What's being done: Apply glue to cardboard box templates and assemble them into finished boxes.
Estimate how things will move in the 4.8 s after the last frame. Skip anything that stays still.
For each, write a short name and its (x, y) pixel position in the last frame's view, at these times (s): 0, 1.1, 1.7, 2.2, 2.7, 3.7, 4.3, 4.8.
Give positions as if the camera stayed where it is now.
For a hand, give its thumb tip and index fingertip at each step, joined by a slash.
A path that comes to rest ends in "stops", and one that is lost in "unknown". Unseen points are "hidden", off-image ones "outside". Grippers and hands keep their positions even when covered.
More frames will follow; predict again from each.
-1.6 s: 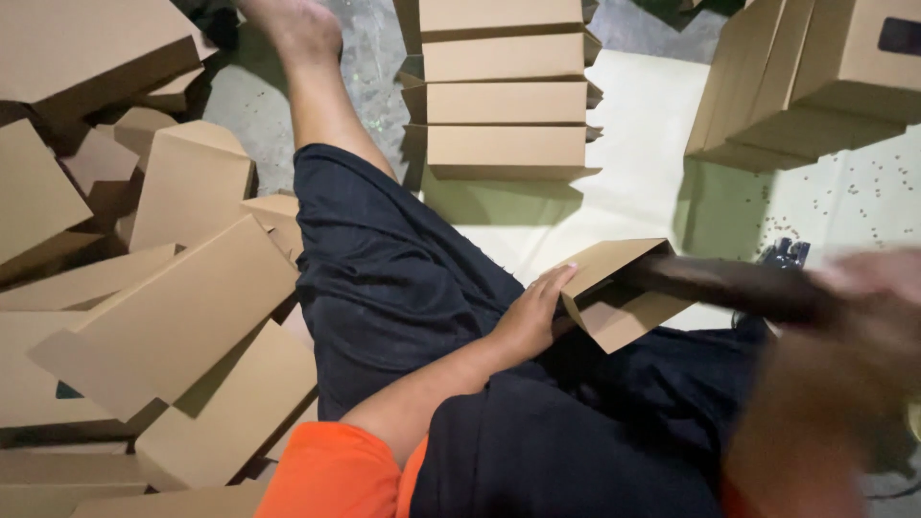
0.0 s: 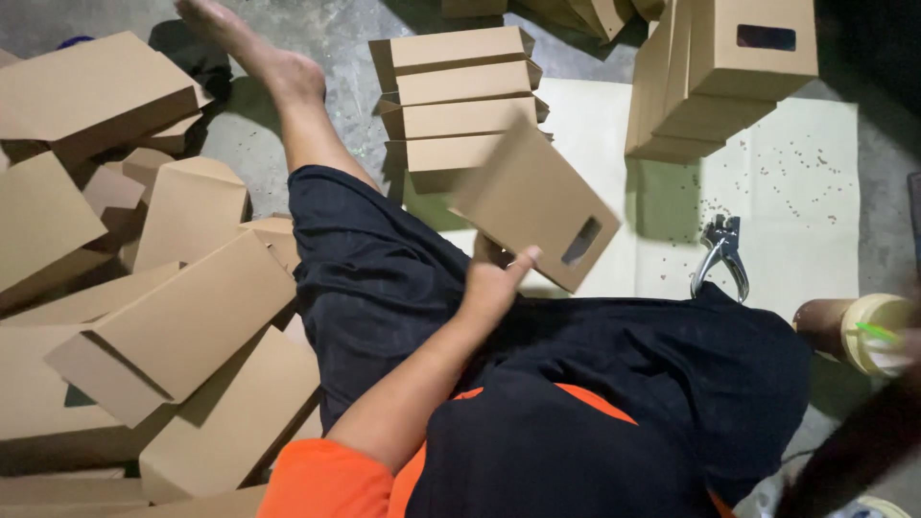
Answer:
brown cardboard box with window: (538, 204) (558, 173) (596, 41) (600, 46) (598, 57) stops
brown cardboard box with window: (449, 160) (449, 160) (449, 160) (449, 160) (459, 148) (556, 218) (599, 259) (572, 248)
dark wooden stick: (856, 453) (602, 344) stops
left hand: (532, 252)/(505, 221) (535, 238)/(484, 188) (568, 73)/(545, 50) (565, 77)/(552, 49) (482, 169)/(491, 144) (514, 233)/(482, 140) (556, 323)/(571, 254) (549, 298)/(548, 252)
right hand: (769, 353)/(797, 340) (614, 233)/(620, 222) (566, 256)/(560, 234) (571, 243)/(561, 229) (561, 256)/(561, 263) (597, 249)/(622, 159) (647, 286)/(652, 266) (636, 282)/(615, 235)

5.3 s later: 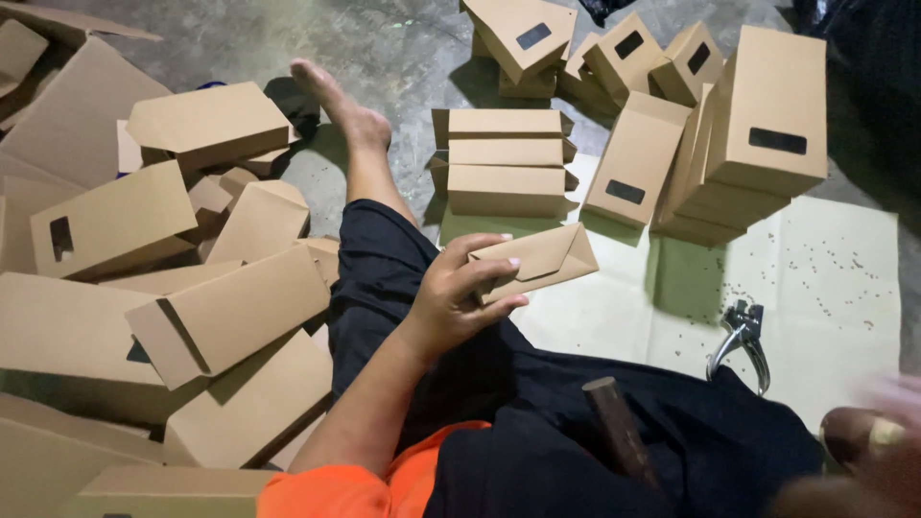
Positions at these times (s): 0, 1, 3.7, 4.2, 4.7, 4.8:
brown cardboard box with window: (530, 268) (520, 279) (590, 332) (606, 315) (609, 329) (611, 331)
dark wooden stick: (622, 430) (622, 430) (669, 433) (690, 362) (713, 286) (713, 283)
left hand: (522, 301)/(513, 267) (452, 210)/(460, 211) (548, 338)/(551, 313) (561, 340)/(557, 299) (565, 342)/(561, 306) (567, 340)/(561, 306)
right hand: (884, 426)/(841, 422) (901, 389)/(892, 360) (656, 454)/(699, 386) unknown

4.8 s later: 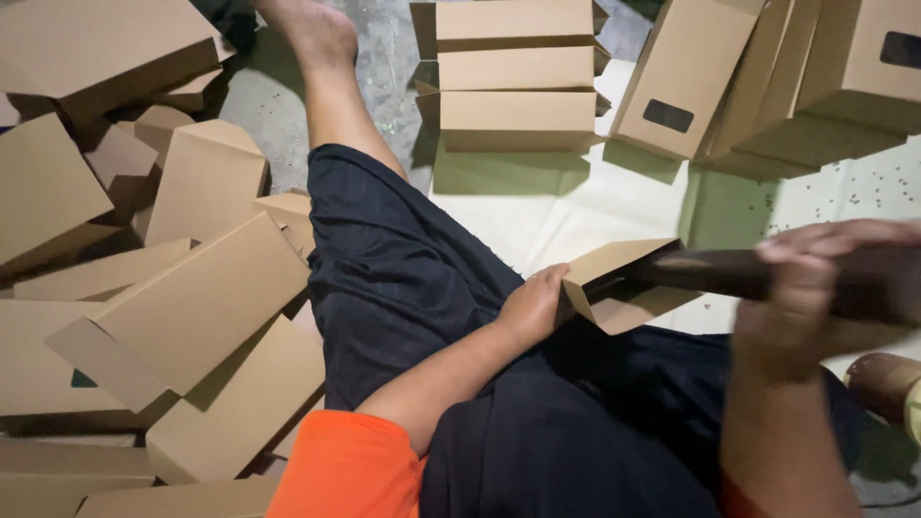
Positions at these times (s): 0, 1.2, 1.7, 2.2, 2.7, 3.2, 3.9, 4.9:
dark wooden stick: (777, 276) (765, 294) (768, 289) (760, 281) (754, 333) (720, 308) (767, 301) (732, 322)
left hand: (574, 306)/(568, 266) (553, 311)/(571, 264) (567, 308)/(569, 255) stops
right hand: (801, 245)/(874, 236) (770, 262)/(834, 263) (749, 266)/(822, 254) (779, 256)/(854, 239) (751, 313)/(826, 292) (697, 304)/(761, 291) (780, 284)/(859, 293) (736, 346)/(814, 318)

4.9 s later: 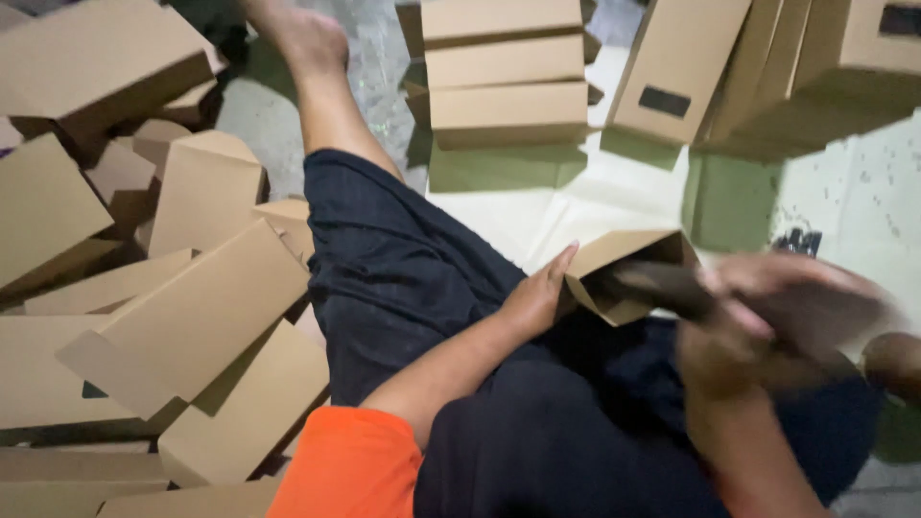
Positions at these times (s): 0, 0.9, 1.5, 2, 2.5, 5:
brown cardboard box with window: (626, 273) (621, 279) (617, 283) (623, 279) (622, 290) (607, 202)
dark wooden stick: (741, 302) (818, 284) (721, 311) (716, 317) (787, 315) outside
left hand: (572, 305)/(575, 253) (562, 312)/(571, 257) (566, 312)/(568, 256) (558, 306)/(569, 250) (560, 309)/(564, 252) (591, 273)/(555, 205)
right hand: (742, 322)/(824, 290) (802, 279)/(883, 256) (783, 348)/(798, 282) (739, 343)/(769, 312) (769, 297)/(852, 281) (890, 375)/outside

